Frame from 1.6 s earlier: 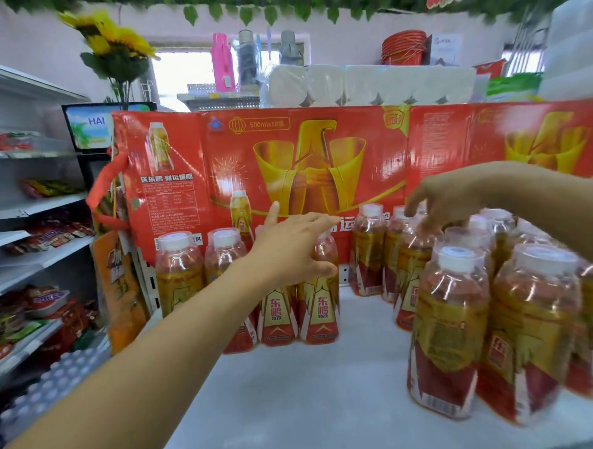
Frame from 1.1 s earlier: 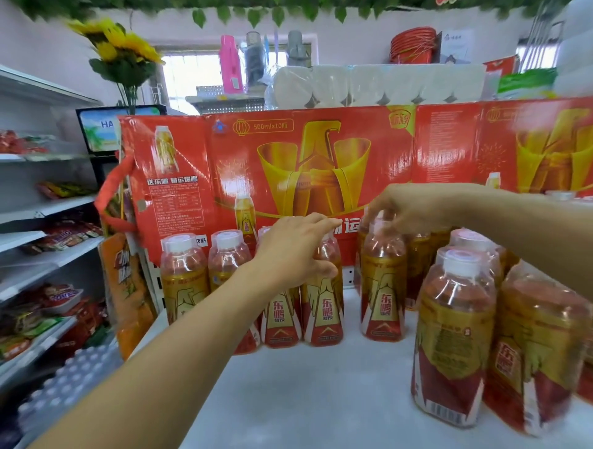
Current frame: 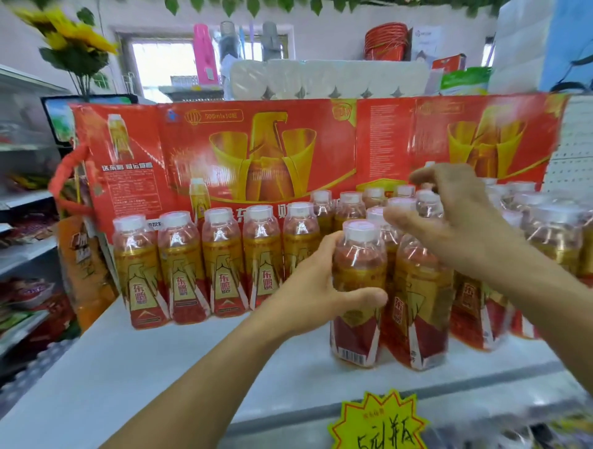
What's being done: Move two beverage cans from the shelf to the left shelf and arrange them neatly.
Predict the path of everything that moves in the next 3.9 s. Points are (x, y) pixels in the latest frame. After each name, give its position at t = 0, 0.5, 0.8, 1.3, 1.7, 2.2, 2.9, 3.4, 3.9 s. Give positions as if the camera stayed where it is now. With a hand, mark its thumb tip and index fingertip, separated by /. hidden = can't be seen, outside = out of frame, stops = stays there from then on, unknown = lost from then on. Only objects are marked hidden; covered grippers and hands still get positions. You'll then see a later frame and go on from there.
gold and red drink bottle: (358, 294) (305, 298) (189, 313) (140, 306) (130, 296) (123, 293) stops
gold and red drink bottle: (420, 296) (372, 313) (206, 317) (145, 315) (131, 302) (126, 298) (173, 262) stops
gold and red drink bottle: hidden hidden (384, 266) (384, 266) (384, 266) (384, 266) (384, 266) (380, 269) (331, 287)
gold and red drink bottle: hidden hidden hidden hidden hidden hidden (473, 289) (500, 281) (422, 291)
left hand: (389, 293)/(359, 232) (322, 296)/(307, 231) (195, 311)/(187, 243) (153, 358)/(132, 303) (137, 336)/(123, 294) (130, 331)/(121, 286) (277, 332)/(257, 273) (419, 294)/(360, 254) (361, 309)/(322, 280)
right hand: (384, 212)/(404, 182) (350, 273)/(365, 242) (225, 284)/(227, 244) (168, 357)/(200, 301) (165, 333)/(182, 297) (166, 326)/(182, 296) (303, 301)/(303, 270) (474, 292)/(525, 265) (402, 310)/(413, 275)

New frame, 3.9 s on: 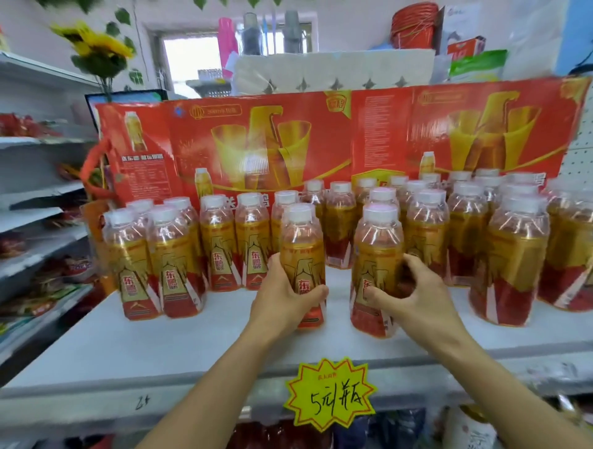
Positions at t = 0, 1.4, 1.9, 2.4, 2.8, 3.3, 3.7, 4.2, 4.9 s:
gold and red drink bottle: (302, 266) (212, 261) (209, 247) stops
gold and red drink bottle: (376, 270) (251, 256) (254, 261) stops
gold and red drink bottle: hidden (332, 224) (332, 224) (340, 228) (337, 236) (308, 256) (293, 256) stops
gold and red drink bottle: hidden (310, 216) (310, 216) (310, 216) (310, 216) (313, 217) (314, 217) (316, 217) (340, 243)
left hand: (329, 287)/(299, 260) (223, 268)/(211, 196) (273, 246)/(262, 181) (274, 248)/(263, 188) (273, 246)/(261, 187) (275, 246)/(261, 186) (275, 245)/(262, 186) (309, 236)/(305, 181) (307, 235)/(302, 183)
right hand: (364, 289)/(381, 259) (252, 270)/(264, 236) (339, 206)/(346, 180) (330, 192)/(334, 184) (323, 194)/(328, 184) (282, 202)/(301, 205) (269, 202)/(285, 194) (313, 177)/(311, 164) (330, 200)/(331, 194)

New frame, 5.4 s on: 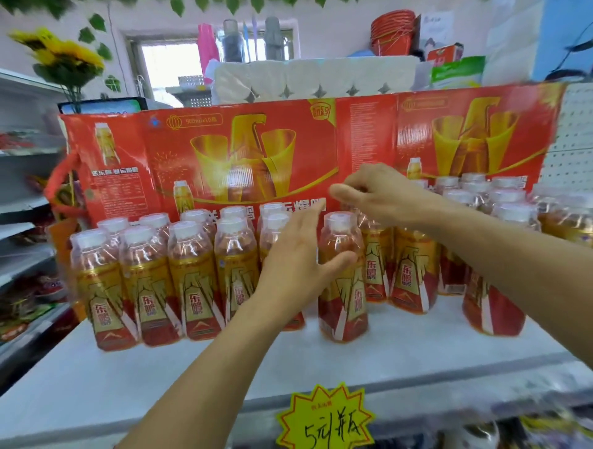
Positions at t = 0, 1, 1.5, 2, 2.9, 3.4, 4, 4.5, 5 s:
gold and red drink bottle: (342, 278) (226, 315) (86, 334) (99, 320) (87, 314) (80, 319) stops
gold and red drink bottle: (373, 256) (313, 300) (133, 326) (145, 316) (144, 306) (135, 307) stops
gold and red drink bottle: (415, 264) (415, 264) (415, 264) (415, 264) (415, 264) (415, 264) (422, 255) (425, 259) (338, 291)
gold and red drink bottle: (498, 278) (498, 278) (498, 278) (498, 278) (498, 278) (498, 278) (526, 271) (512, 272) (408, 294)
left hand: (359, 254)/(325, 193) (237, 301)/(213, 225) (84, 319)/(69, 237) (102, 378)/(86, 320) (91, 366)/(73, 310) (222, 365)/(213, 310) (454, 289)/(399, 250) (458, 294)/(413, 258) (371, 331)/(332, 294)
right hand: (326, 188)/(347, 210) (289, 243)/(278, 228) (102, 263)/(108, 233) (114, 373)/(143, 330) (112, 361)/(152, 308) (253, 348)/(258, 310) (485, 310)/(521, 261) (471, 300)/(512, 265) (385, 319)/(397, 280)

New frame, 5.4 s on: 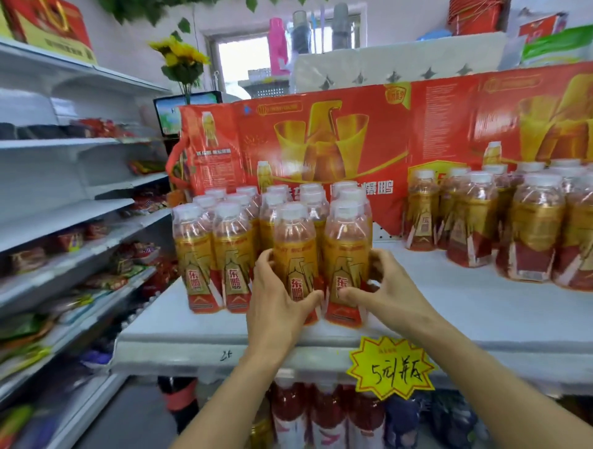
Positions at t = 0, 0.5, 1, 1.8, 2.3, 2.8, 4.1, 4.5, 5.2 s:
gold and red drink bottle: (296, 262) (277, 257) (273, 257) (276, 248) stops
gold and red drink bottle: (347, 264) (319, 257) (316, 256) (321, 263) stops
gold and red drink bottle: (422, 211) (422, 211) (422, 211) (422, 211) (427, 211) (413, 216) (390, 221) (390, 221) hidden
gold and red drink bottle: (473, 220) (473, 220) (473, 220) (473, 220) (473, 220) (473, 220) (448, 226) (438, 226) (398, 236)
left hand: (327, 290)/(275, 246) (298, 300)/(254, 251) (294, 293)/(258, 247) (469, 206)/(460, 182) (384, 195)/(368, 183) (381, 199)/(358, 184) (377, 197)/(361, 179) (378, 205)/(360, 179) (377, 206)/(359, 182)
right hand: (339, 295)/(355, 256) (316, 283)/(332, 251) (312, 281)/(321, 248) (475, 174)/(468, 165) (430, 175)/(428, 178) (403, 179)/(399, 172) (446, 189)/(424, 182) (430, 204)/(416, 178) (390, 212)/(377, 176)

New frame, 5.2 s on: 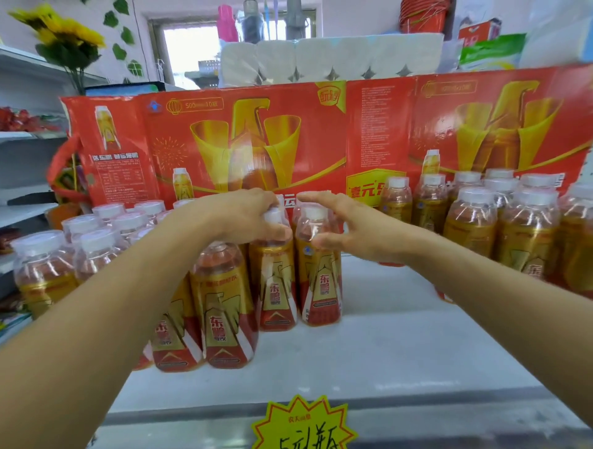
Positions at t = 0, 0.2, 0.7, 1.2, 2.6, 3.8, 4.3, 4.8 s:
gold and red drink bottle: (319, 267) (331, 256) (331, 256) (331, 256) hidden hidden hidden hidden
gold and red drink bottle: (470, 231) (470, 231) (481, 246) (474, 257) (275, 306) (280, 309) stops
gold and red drink bottle: (528, 241) (528, 241) (573, 250) (564, 259) (327, 303) (326, 295) (344, 292) (344, 292)
gold and red drink bottle: (397, 206) (397, 206) (397, 206) (397, 206) (397, 206) (397, 206) (397, 206) (403, 219)
gold and red drink bottle: (430, 204) (430, 204) (430, 204) (430, 204) (430, 204) (430, 204) (430, 204) (490, 196)
left hand: (295, 231)/(280, 198) (367, 212)/(355, 168) (502, 211)/(471, 175) (493, 204)/(468, 196) (294, 315)/(287, 213) (313, 301)/(281, 199) (447, 178)/(431, 142) (410, 184)/(398, 174)
right hand: (310, 238)/(296, 193) (366, 224)/(359, 191) (529, 200)/(520, 181) (512, 203)/(501, 194) (306, 323)/(349, 223) (318, 311)/(358, 249) (451, 184)/(444, 169) (429, 180)/(425, 176)

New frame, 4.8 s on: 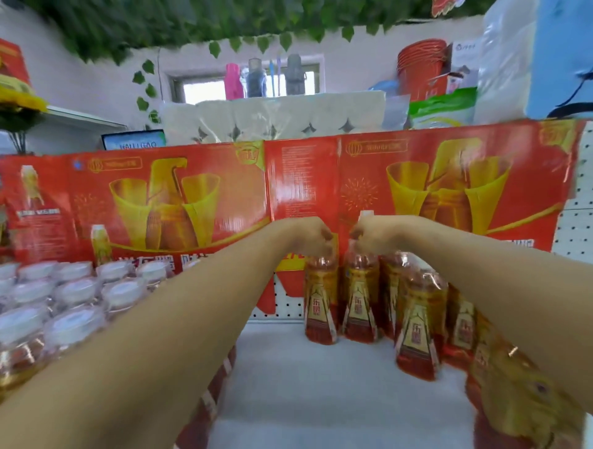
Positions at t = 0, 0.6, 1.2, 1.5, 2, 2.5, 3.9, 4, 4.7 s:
gold and red drink bottle: (321, 292) (264, 319) (241, 324) (241, 327) (247, 319) (247, 319) hidden hidden hidden
gold and red drink bottle: (361, 290) (307, 324) (284, 325) (281, 327) (289, 316) stops
gold and red drink bottle: (422, 319) (422, 319) (422, 319) (422, 319) (422, 319) (421, 312) (256, 371) (246, 366) (231, 372)
gold and red drink bottle: (528, 398) (528, 398) (528, 398) (528, 398) (528, 398) (540, 408) (315, 366) (302, 362) (286, 354)
left hand: (329, 251)/(326, 237) (277, 272)/(281, 257) (258, 273)/(259, 264) (259, 283)/(268, 252) (421, 347)/(408, 277) (456, 316)/(404, 274) (253, 341)/(268, 274) (242, 336)/(254, 274) (248, 322)/(251, 264)
right hand: (352, 248)/(355, 241) (296, 267)/(305, 275) (273, 269)/(276, 253) (274, 275)/(274, 245) (450, 301)/(433, 257) (514, 430)/(538, 361) (301, 410)/(325, 351) (288, 406)/(313, 348) (280, 397)/(313, 326)

